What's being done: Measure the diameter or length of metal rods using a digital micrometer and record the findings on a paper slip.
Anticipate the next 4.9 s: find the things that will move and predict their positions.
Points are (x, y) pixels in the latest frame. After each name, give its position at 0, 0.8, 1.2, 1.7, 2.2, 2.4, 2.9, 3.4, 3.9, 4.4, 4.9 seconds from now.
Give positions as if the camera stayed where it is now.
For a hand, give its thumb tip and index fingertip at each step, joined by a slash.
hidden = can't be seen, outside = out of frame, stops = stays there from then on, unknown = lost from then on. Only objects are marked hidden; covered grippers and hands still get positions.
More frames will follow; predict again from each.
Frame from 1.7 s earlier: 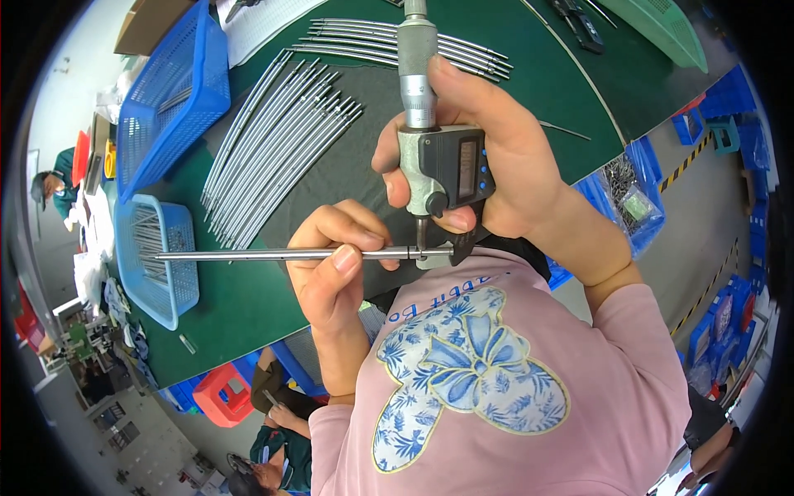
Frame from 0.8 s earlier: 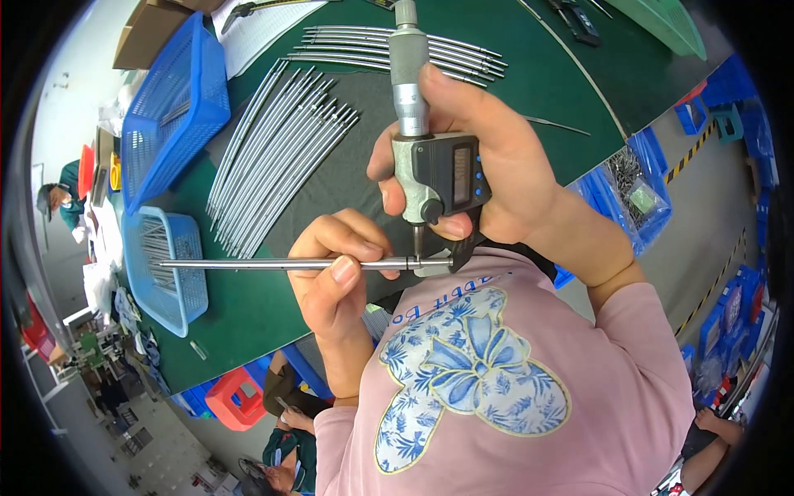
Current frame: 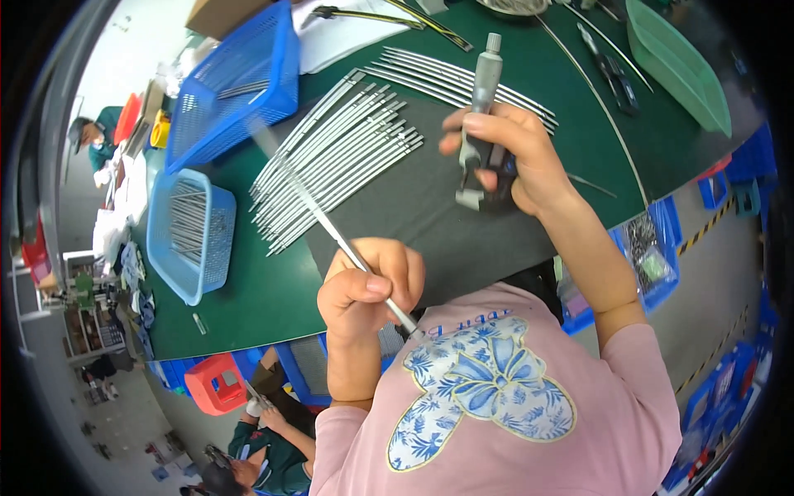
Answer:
digital micrometer: (479, 139) (487, 134) (511, 180) (496, 175) (492, 181) (491, 183) stops
steel rod with collar: (333, 231) (309, 210) (347, 239) (359, 245) (361, 243) (361, 244) (365, 244) stops
left hand: (370, 288)/(397, 300) (237, 285)/(267, 199) (369, 229)/(387, 224) (389, 239)/(406, 242) (397, 239)/(409, 245) (400, 238)/(411, 245) (397, 240)/(410, 246) (391, 241)/(406, 246) stops
right hand: (471, 109)/(452, 126) (469, 135)/(468, 115) (528, 153)/(475, 166) (521, 99)/(456, 167) unknown

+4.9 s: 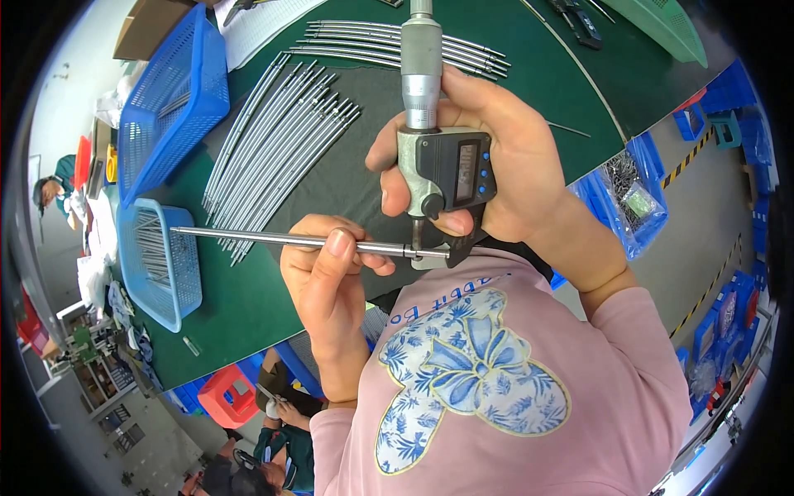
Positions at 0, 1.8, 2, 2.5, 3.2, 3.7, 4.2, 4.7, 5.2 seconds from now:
digital micrometer: (429, 151) (460, 93) (521, 30) (526, 34) (526, 34) (526, 34) hidden hidden hidden
steel rod with collar: (309, 241) (318, 253) (329, 256) (364, 261) (428, 244) (430, 230) stops
thin flat metal file: (561, 126) (561, 126) (561, 126) (561, 126) (561, 126) (546, 185) (518, 208) (513, 206) (508, 199)
left hand: (331, 235)/(351, 237) (334, 251)/(351, 247) (351, 249)/(364, 238) (404, 250)/(411, 241) (473, 235)/(478, 219) (474, 217)/(479, 207) (484, 215)/(487, 207) (483, 211)/(488, 206) (487, 209)/(488, 207)
right hand: (450, 64)/(379, 154) (463, 37)/(419, 97) (494, 9)/(506, 20) (501, 144)/(507, 130) (548, 155)/(549, 155) (568, 213)/(570, 209) (526, 242)/(522, 242) (523, 249)/(515, 220) (526, 245)/(510, 202)

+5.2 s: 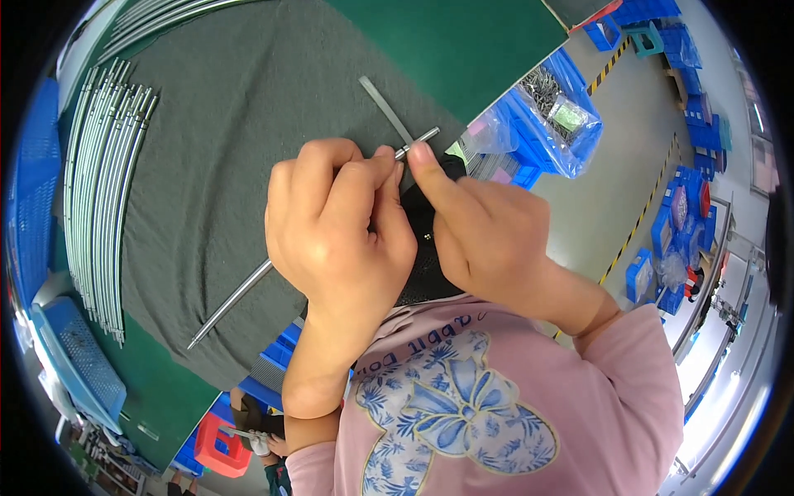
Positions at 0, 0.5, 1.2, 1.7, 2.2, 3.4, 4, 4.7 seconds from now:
thin flat metal file: (407, 136) (412, 137) (418, 159) (487, 128) (462, 102) (426, 153) (408, 156) (413, 166)
right hand: (459, 202)/(419, 148) (458, 219)/(430, 163) (471, 220)/(438, 176) (438, 171)/(452, 150) (413, 136)/(438, 150) (455, 193)/(455, 207) (427, 194)/(438, 209) (424, 203)/(435, 221)

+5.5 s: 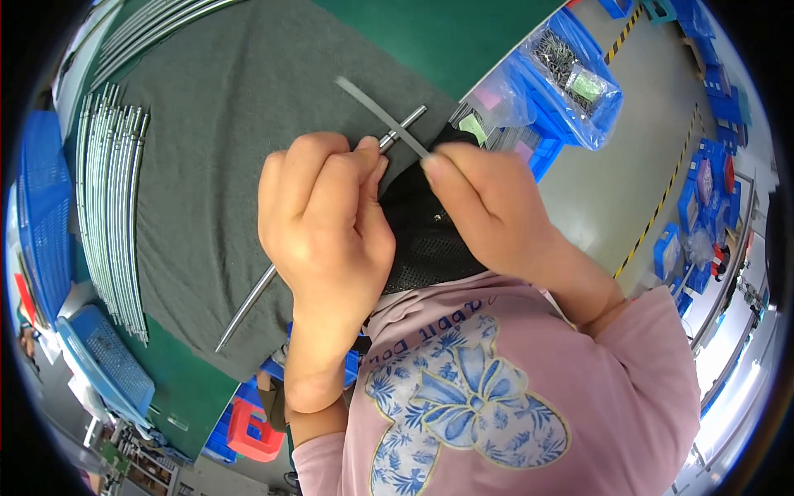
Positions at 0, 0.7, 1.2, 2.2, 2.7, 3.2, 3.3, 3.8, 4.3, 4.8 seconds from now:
steel rod with collar: (313, 219) (311, 224) (315, 225) (318, 161) (126, 182) (133, 287) (138, 312) (122, 297) (116, 290) (97, 257)
thin flat metal file: (399, 130) (467, 155) outside stops
left hand: (368, 162)/(368, 159) (364, 165)/(361, 170) (364, 169)/(361, 169) (412, 94)/(394, 97) (278, 65)/(268, 86) (128, 232)/(157, 220) (153, 222)/(174, 208) (131, 253)/(160, 233) (118, 228)/(141, 209) (110, 196)/(139, 188)
right hand: (431, 172)/(448, 195) (473, 208)/(491, 221) (482, 137)/(486, 123) (409, 86)/(406, 39) (296, 46)/(313, 6) outside outside outside outside unknown

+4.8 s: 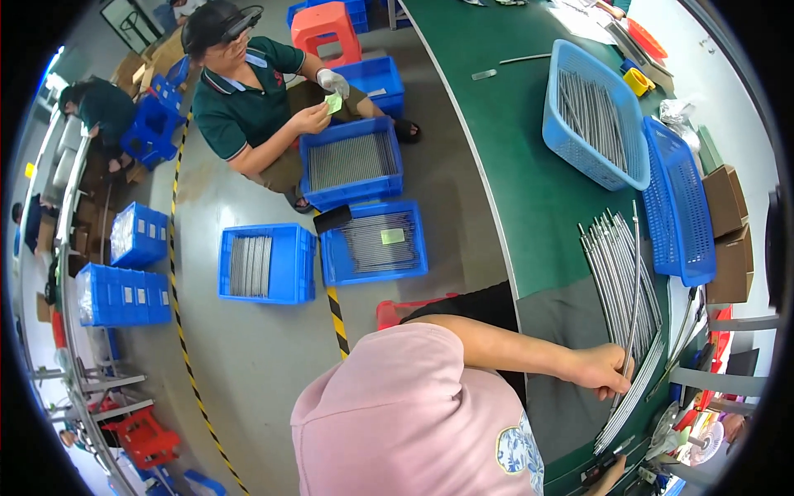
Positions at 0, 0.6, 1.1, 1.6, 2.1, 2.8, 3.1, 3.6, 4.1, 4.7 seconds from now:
digital micrometer: (604, 469) (627, 474) (650, 397) (645, 389) (642, 396) (639, 399) (634, 401) (631, 412) (623, 407) (625, 411)
steel rod with collar: (634, 320) (629, 313) (605, 322) (604, 321) (604, 328) (603, 338) (606, 345) (608, 358) stops
left hand: (625, 390)/(615, 389) (630, 384)/(625, 383) (610, 352)/(602, 364) (603, 360)/(601, 367) (599, 370)/(597, 373) (597, 365)/(594, 371) (598, 371)/(595, 374) (599, 382)/(592, 382) stops
right hand: (645, 435)/(635, 433) (637, 483)/(639, 465) (671, 400)/(648, 380) (659, 385)/(640, 371) (661, 392)/(635, 375) (662, 392)/(633, 379) (659, 394)/(634, 379) (652, 408)/(630, 396) stops

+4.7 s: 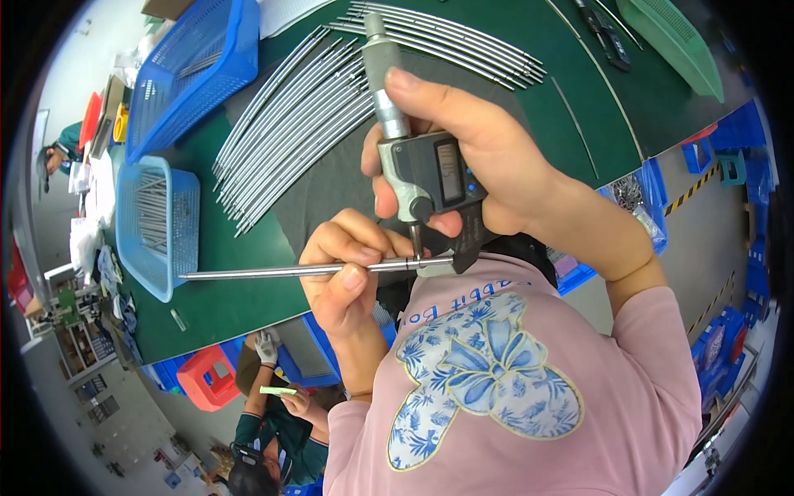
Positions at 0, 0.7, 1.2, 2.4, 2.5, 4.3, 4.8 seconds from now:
digital micrometer: (409, 157) (540, 75) (623, 84) outside outside hidden hidden
steel rod with collar: (316, 269) (242, 187) (221, 49) hidden hidden hidden hidden
light green paper slip: (278, 391) (278, 391) (278, 391) (269, 371) (266, 367) (268, 351) (274, 356)
left hand: (350, 275)/(368, 259) (294, 209)/(311, 213) (226, 34)/(223, 33) (296, 354)/(281, 366) (297, 353)/(280, 364) (296, 334)/(295, 347) (304, 328)/(303, 344)
right hand: (400, 73)/(373, 168) (545, 21)/(501, 62) (625, 50)/(606, 65) (545, 1)/outside outside unknown

